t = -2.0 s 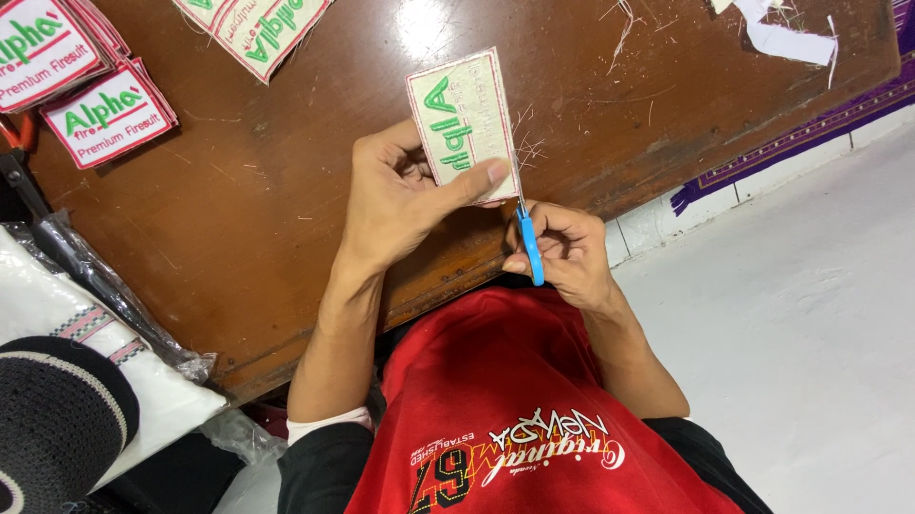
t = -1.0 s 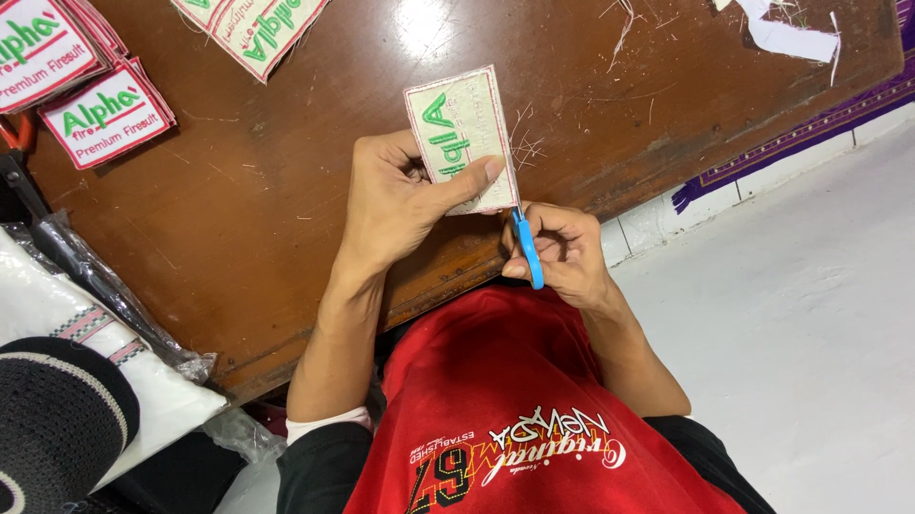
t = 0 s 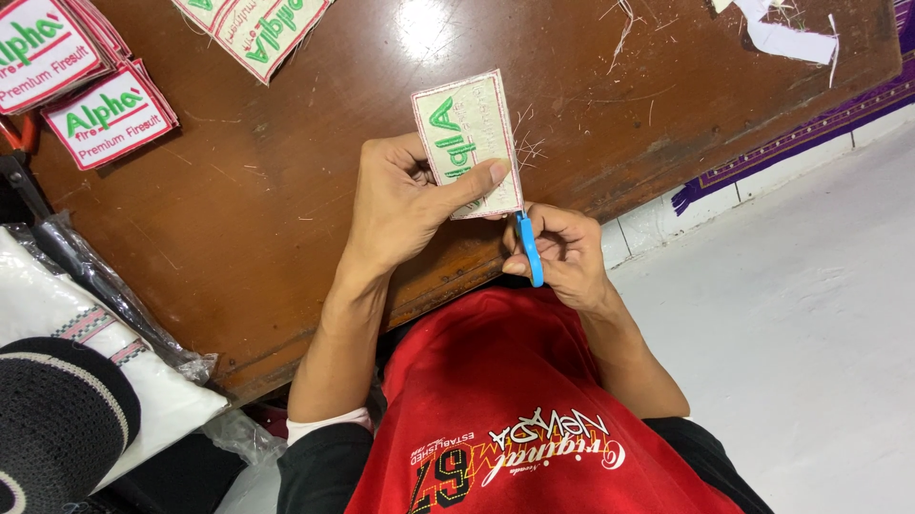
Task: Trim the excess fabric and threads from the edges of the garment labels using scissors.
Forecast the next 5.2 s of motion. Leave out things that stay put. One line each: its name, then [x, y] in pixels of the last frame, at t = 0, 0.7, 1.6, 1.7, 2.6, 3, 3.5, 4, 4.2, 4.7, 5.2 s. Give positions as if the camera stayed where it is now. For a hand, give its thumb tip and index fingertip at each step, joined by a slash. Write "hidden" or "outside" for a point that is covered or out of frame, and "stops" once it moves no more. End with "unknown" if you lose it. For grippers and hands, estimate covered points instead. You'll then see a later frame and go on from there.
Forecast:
embroidered Alpha garment label: [467, 147] [470, 151] [467, 159] [469, 162] [471, 167] [473, 169] [476, 171] [479, 174] [477, 174] [475, 183] [474, 189]

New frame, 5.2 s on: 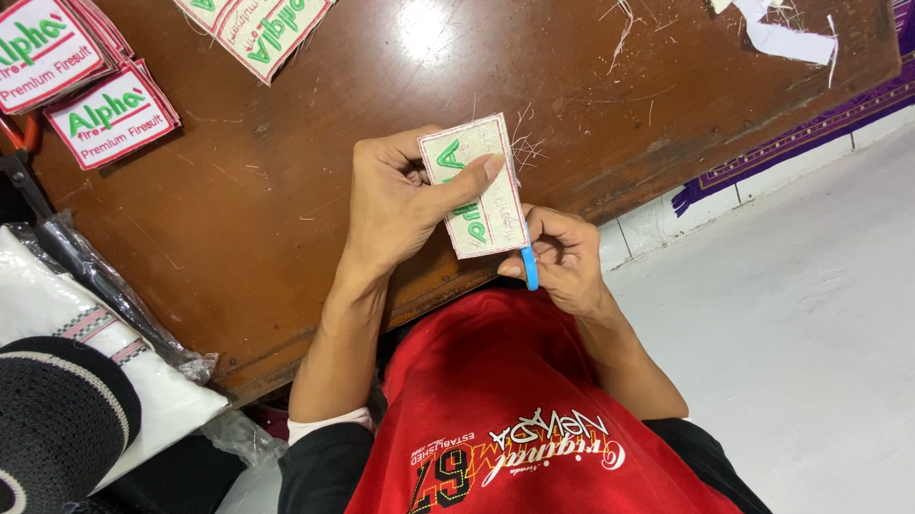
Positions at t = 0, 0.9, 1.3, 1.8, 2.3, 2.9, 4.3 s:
embroidered Alpha garment label: [475, 187] [480, 196] [478, 194] [480, 197] [478, 203] [483, 204] [489, 212]
left hand: [494, 167]/[481, 161] [501, 177]/[488, 177] [497, 176]/[484, 175] [501, 180]/[488, 180] [496, 172]/[484, 172] [500, 172]/[489, 174] [508, 180]/[496, 179]

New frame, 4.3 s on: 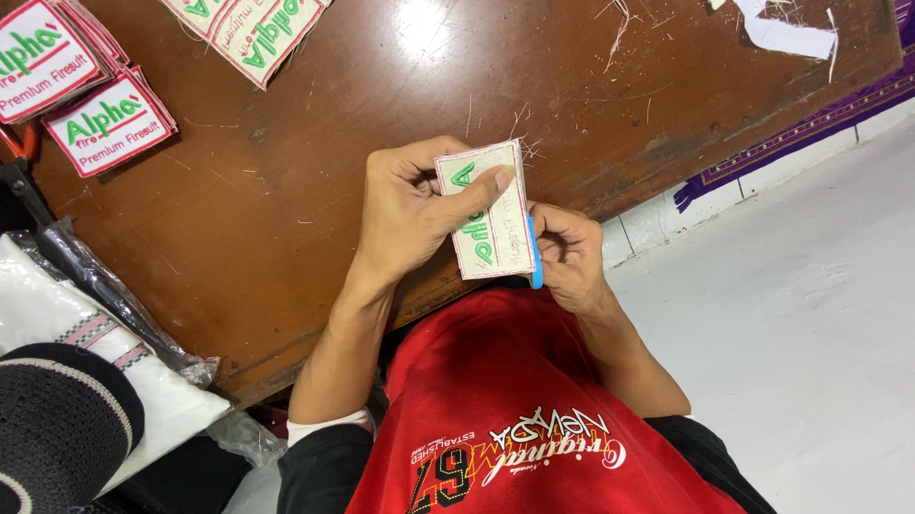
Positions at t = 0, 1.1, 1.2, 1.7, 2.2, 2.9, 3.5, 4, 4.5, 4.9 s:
embroidered Alpha garment label: [486, 210] [492, 215] [492, 215] [492, 215] [496, 218] [500, 226] [499, 227] [499, 231] [494, 226] [461, 239]
blue-handled scissors: [530, 220] [534, 218] [534, 217] [534, 217] [536, 216] [539, 217] [538, 216] [539, 218] [544, 210] [548, 243]
left hand: [505, 177]/[493, 177] [513, 183]/[501, 183] [512, 183]/[501, 182] [514, 183]/[501, 183] [512, 187]/[502, 186] [517, 195]/[507, 194] [521, 194]/[508, 193] [521, 199]/[511, 197] [516, 195]/[506, 193] [490, 216]/[484, 210]
right hand: [505, 262]/[534, 257] [518, 258]/[533, 256] [516, 256]/[532, 256] [512, 256]/[533, 255] [517, 255]/[535, 253] [513, 257]/[536, 254] [517, 255]/[539, 255] [521, 257]/[538, 254] [517, 249]/[537, 250] [526, 295]/[553, 277]

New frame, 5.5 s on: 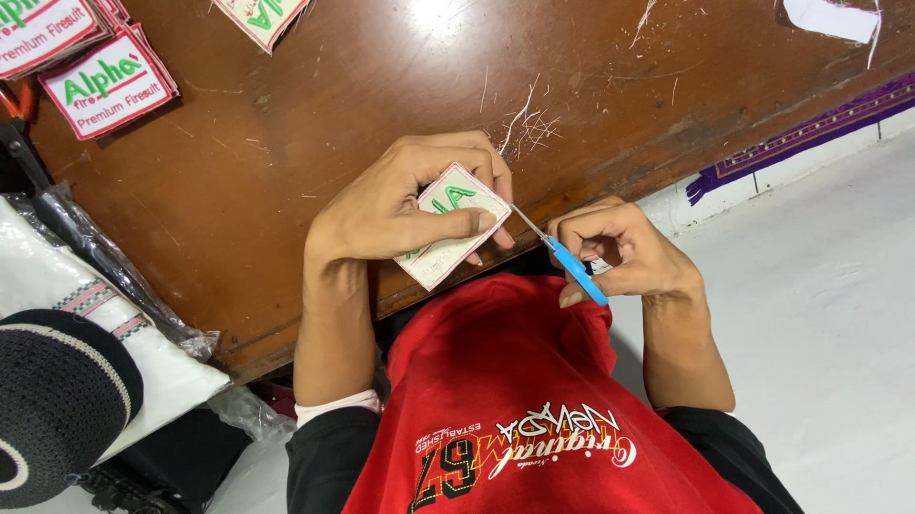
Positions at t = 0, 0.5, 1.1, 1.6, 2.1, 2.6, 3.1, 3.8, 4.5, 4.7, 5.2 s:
embroidered Alpha garment label: [452, 226] [453, 225] [453, 225] [451, 224] [451, 226] [449, 224] [484, 203] [493, 187] [504, 161] [499, 116] [484, 149]
blue-handled scissors: [556, 248] [553, 247] [550, 245] [549, 244] [548, 245] [554, 246] [583, 172] [553, 157] [585, 131] [597, 132] [578, 128]
left hand: [504, 224]/[489, 224] [510, 226]/[497, 230] [506, 225]/[496, 227] [504, 226]/[495, 229] [505, 225]/[493, 229] [504, 225]/[494, 227] [508, 191]/[496, 186] [502, 134]/[493, 147] [495, 147]/[495, 104] [470, 109]/[465, 68] [482, 163]/[460, 81]
right hand: [552, 301]/[591, 274] [552, 301]/[585, 277] [550, 300]/[592, 273] [551, 302]/[592, 275] [547, 300]/[592, 273] [553, 304]/[590, 282] [543, 219]/[575, 217] [514, 201]/[562, 199] [538, 180]/[577, 185] [549, 182]/[577, 184] [532, 178]/[590, 186]

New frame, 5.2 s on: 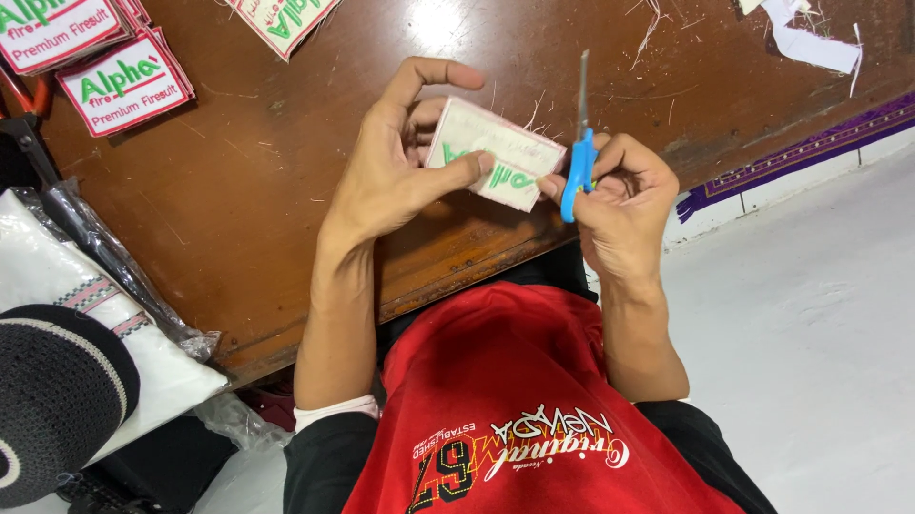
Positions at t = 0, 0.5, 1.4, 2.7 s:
embroidered Alpha garment label: [493, 154] [515, 151] [520, 127] [513, 142]
blue-handled scissors: [583, 137] [631, 125] [629, 129] [596, 134]
left hand: [492, 166]/[475, 88] [491, 162]/[513, 179] [505, 147]/[505, 122] [538, 155]/[527, 130]
right hand: [537, 183]/[594, 193] [573, 175]/[601, 174] [568, 172]/[601, 184] [552, 177]/[599, 183]

